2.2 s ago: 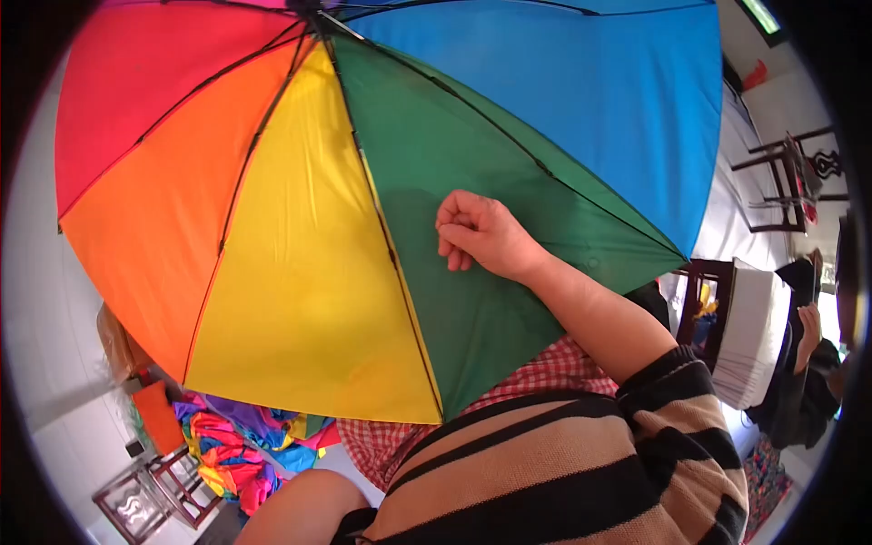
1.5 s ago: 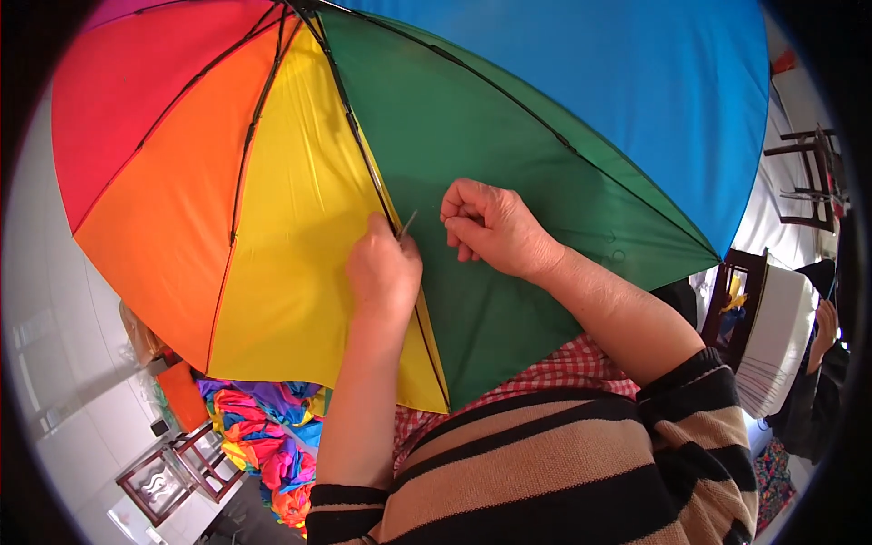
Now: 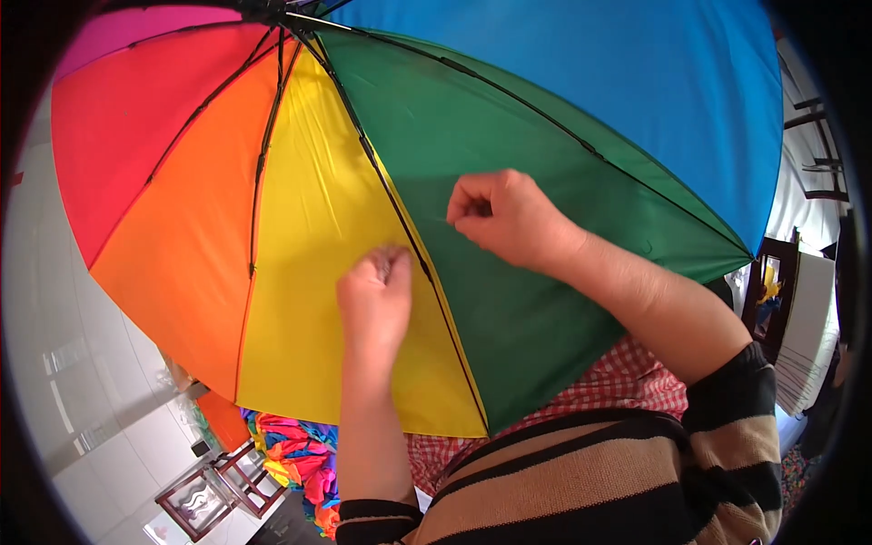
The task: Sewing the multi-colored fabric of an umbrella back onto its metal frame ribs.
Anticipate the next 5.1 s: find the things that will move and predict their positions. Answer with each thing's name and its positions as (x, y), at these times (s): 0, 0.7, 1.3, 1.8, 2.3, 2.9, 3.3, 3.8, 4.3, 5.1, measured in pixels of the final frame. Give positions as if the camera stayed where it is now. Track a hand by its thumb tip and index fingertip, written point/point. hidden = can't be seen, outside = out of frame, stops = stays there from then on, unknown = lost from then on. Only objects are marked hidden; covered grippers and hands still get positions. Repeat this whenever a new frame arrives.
rainbow umbrella: (395, 170) (381, 141) (378, 146) (383, 151) (382, 155) (378, 151) (383, 150) (384, 149) (382, 152) (389, 160)
small metal thread snips: hidden (329, 180) (329, 181) (294, 165) (294, 165) (316, 170) (305, 169) (322, 163) (300, 166) (295, 172)
needle with green thread: hidden (364, 115) (359, 133) hidden hidden (387, 156) (368, 118) hidden hidden hidden
left hand: (403, 254)/(398, 256) (367, 162)/(358, 164) (369, 163)/(358, 163) (333, 148)/(331, 148) (337, 147)/(334, 149) (350, 149)/(329, 138) (336, 149)/(324, 142) (340, 144)/(333, 135) (330, 155)/(327, 156) (326, 160)/(323, 160)
right hand: (463, 222)/(463, 219) (393, 114)/(387, 106) (393, 138)/(382, 124) (377, 126)/(365, 117) (385, 119)/(370, 109) (411, 148)/(411, 146) (394, 113)/(390, 110) (381, 129)/(373, 120) (395, 122)/(379, 106) (395, 134)/(379, 107)

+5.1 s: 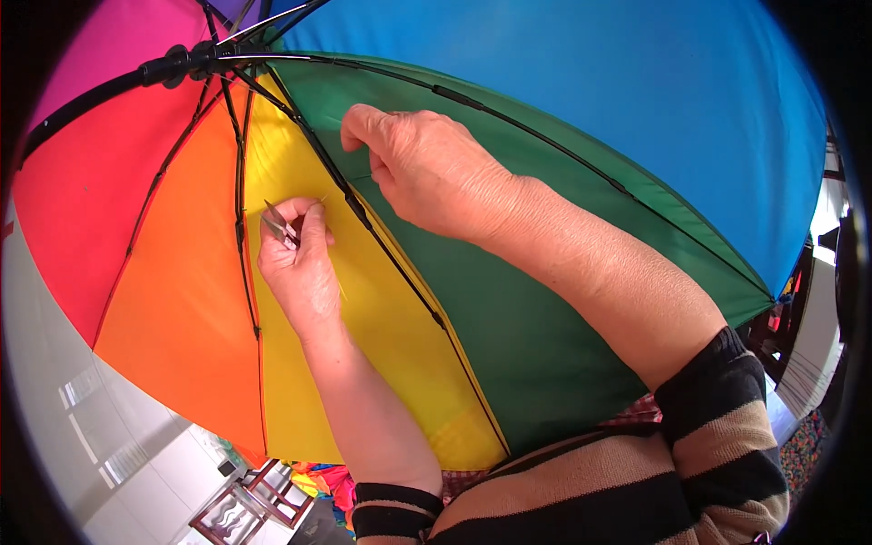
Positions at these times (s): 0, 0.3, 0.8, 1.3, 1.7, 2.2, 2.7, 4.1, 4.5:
rainbow umbrella: (388, 198) (388, 201) (382, 199) (379, 201) (375, 185) (376, 188) (377, 192) (378, 209) (381, 214)
small metal thread snips: (283, 226) (287, 223) (275, 231) (299, 213) (307, 210) (307, 211) (330, 221) (295, 189) (294, 182)
needle with green thread: hidden hidden hidden (351, 175) (354, 171) (347, 142) (340, 108) hidden hidden
left hand: (317, 208)/(313, 208) (321, 203)/(317, 203) (313, 210)/(310, 208) (337, 194)/(333, 194) (343, 191)/(338, 194) (343, 190)/(337, 193) (374, 198)/(331, 188) (337, 179)/(329, 192) (342, 184)/(329, 194)
right hand: (393, 176)/(370, 145) (390, 159)/(366, 143) unknown

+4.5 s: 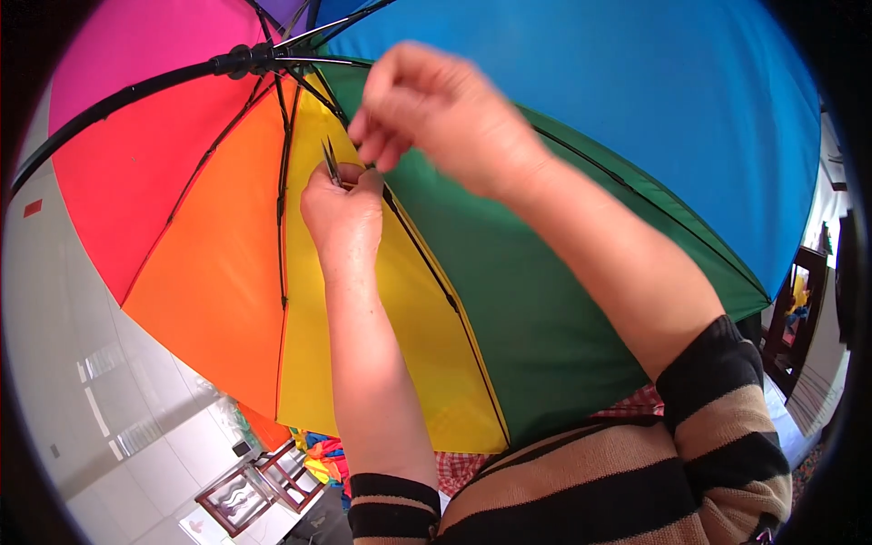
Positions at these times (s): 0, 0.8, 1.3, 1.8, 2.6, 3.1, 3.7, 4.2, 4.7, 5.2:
rainbow umbrella: (409, 198) (412, 202) (412, 205) (417, 229) (420, 242) (426, 245) (431, 251) (432, 254) (421, 255) (425, 256)
small metal thread snips: (332, 165) (369, 178) (434, 278) (403, 292) (398, 298) (394, 300) (396, 298) (403, 295) (419, 295) (435, 283)
needle with green thread: hidden (426, 51) (447, 168) (460, 262) (442, 281) (454, 276) (455, 275) hidden hidden hidden
left hand: (375, 169)/(363, 177) (357, 197)/(347, 188) (447, 275)/(428, 275) (441, 292)/(446, 282) (434, 284)/(442, 279) (419, 286)/(430, 293) (418, 283)/(433, 291) (427, 282)/(438, 286) (437, 286)/(449, 286) (448, 279)/(453, 287)
right hand: (366, 113)/(367, 118) (427, 49)/(417, 66) (406, 166)/(415, 176) (486, 260)/(487, 259) (462, 279)/(459, 276) (475, 273)/(458, 262) (475, 272)/(462, 265) (468, 261)/(461, 256) (450, 252)/(471, 251) (456, 253)/(476, 255)

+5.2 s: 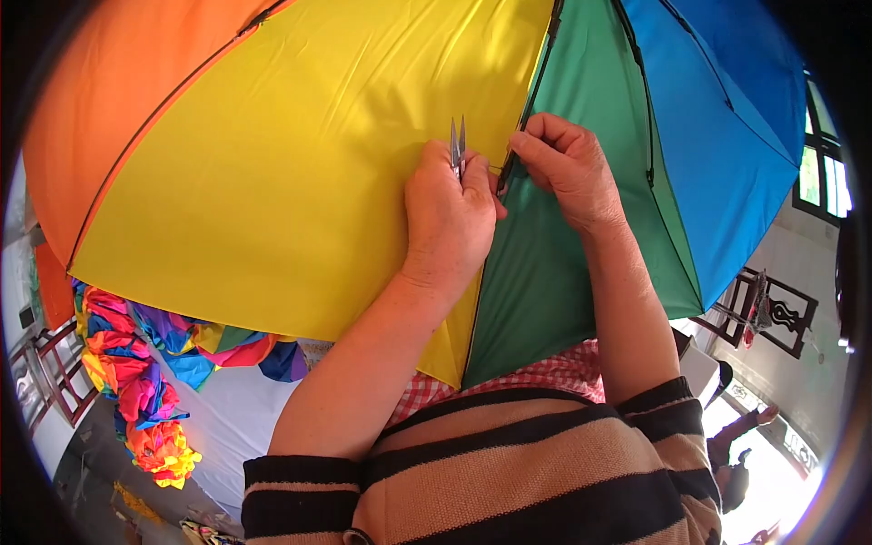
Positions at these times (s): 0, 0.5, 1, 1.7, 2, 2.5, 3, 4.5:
rainbow umbrella: (450, 123) (456, 127) (485, 134) (494, 131) (494, 132) (491, 135) (487, 133) (489, 148)
small metal thread snips: (458, 153) (449, 152) (425, 151) (413, 149) (408, 148) (408, 148) (415, 138) (418, 140)
needle with green thread: hidden hidden (497, 171) (496, 155) (492, 150) (483, 170) (478, 172) (490, 174)
left hand: (482, 157)/(476, 168) (481, 160)/(480, 172) (469, 162)/(466, 166) (468, 167)/(455, 149) (463, 161)/(453, 148) (461, 158)/(454, 146) (446, 143)/(449, 157) (462, 151)/(459, 161)
right hand: (515, 140)/(526, 155) (521, 152)/(522, 160) (529, 171)/(531, 177) (517, 166)/(519, 165) (515, 161)/(523, 158) (501, 182)/(509, 181) (491, 171)/(497, 154) (508, 170)/(518, 150)

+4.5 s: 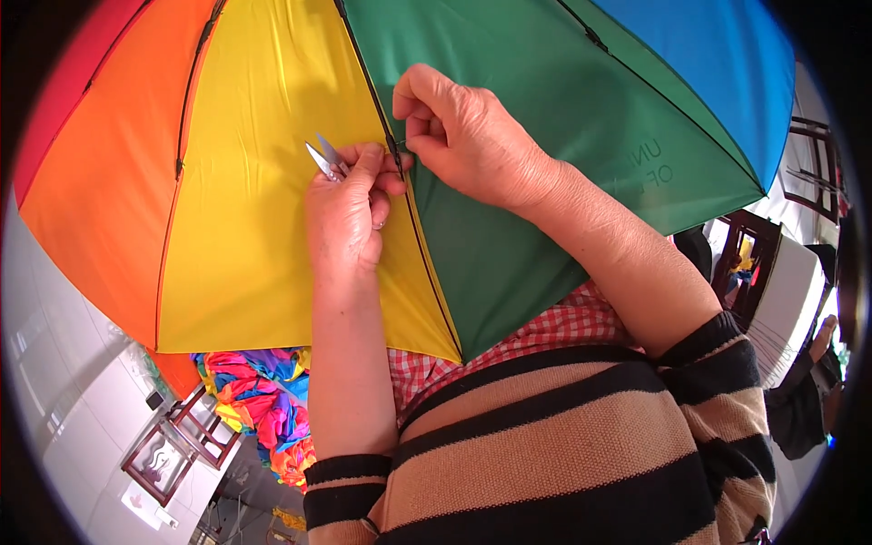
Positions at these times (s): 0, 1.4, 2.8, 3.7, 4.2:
rainbow umbrella: (384, 129) (381, 123) (387, 112) outside outside
small metal thread snips: (330, 161) (337, 155) (391, 155) (359, 241) (344, 209)
needle with green thread: (403, 150) (401, 153) (399, 105) (496, 109) hidden
left hand: (373, 143)/(380, 152) (384, 142)/(390, 151) (378, 174)/(372, 139) (369, 241)/(356, 221) (352, 217)/(337, 198)
right hand: (424, 133)/(415, 112) (421, 135)/(421, 130) (418, 118)/(422, 126) (527, 131)/(525, 122) (803, 350)/(804, 344)

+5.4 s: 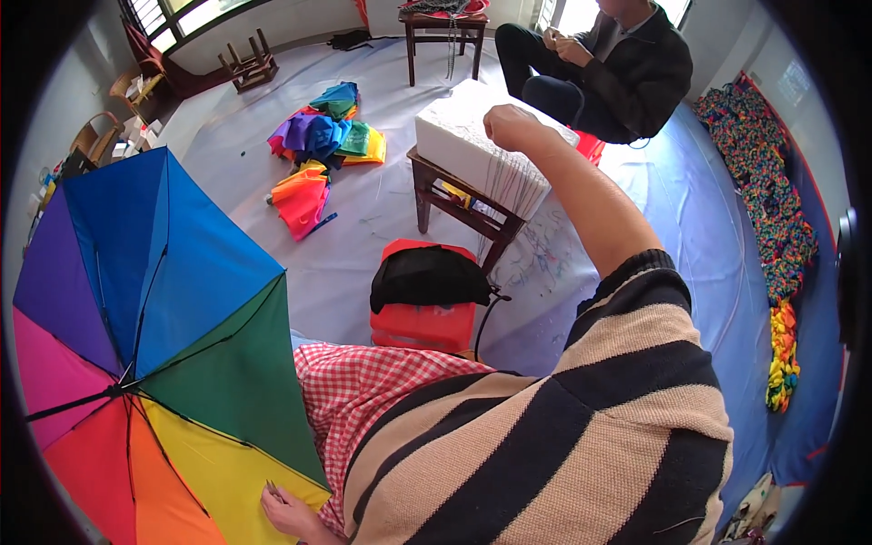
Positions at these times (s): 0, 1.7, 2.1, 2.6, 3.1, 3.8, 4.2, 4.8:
rainbow umbrella: (157, 368) (163, 373) (161, 371) (147, 489) stops
small metal thread snips: (275, 492) (279, 494) (275, 502) (189, 493) (196, 530) outside hidden hidden
needle with pink thread: hidden hidden hidden (116, 441) (110, 444) (101, 450) (126, 449) (125, 318)
left hand: (278, 491)/(266, 488) (282, 492)/(270, 489) (273, 493)/(267, 489) (159, 493)/(155, 452) (185, 515)/(194, 493) outside unknown
right hand: (497, 133)/(493, 134) (500, 141)/(498, 139) (387, 120)/(395, 112) (182, 497)/(193, 492) (128, 454)/(137, 471) (103, 383)/(106, 392) (137, 354)/(140, 361) (209, 149)/(201, 153)

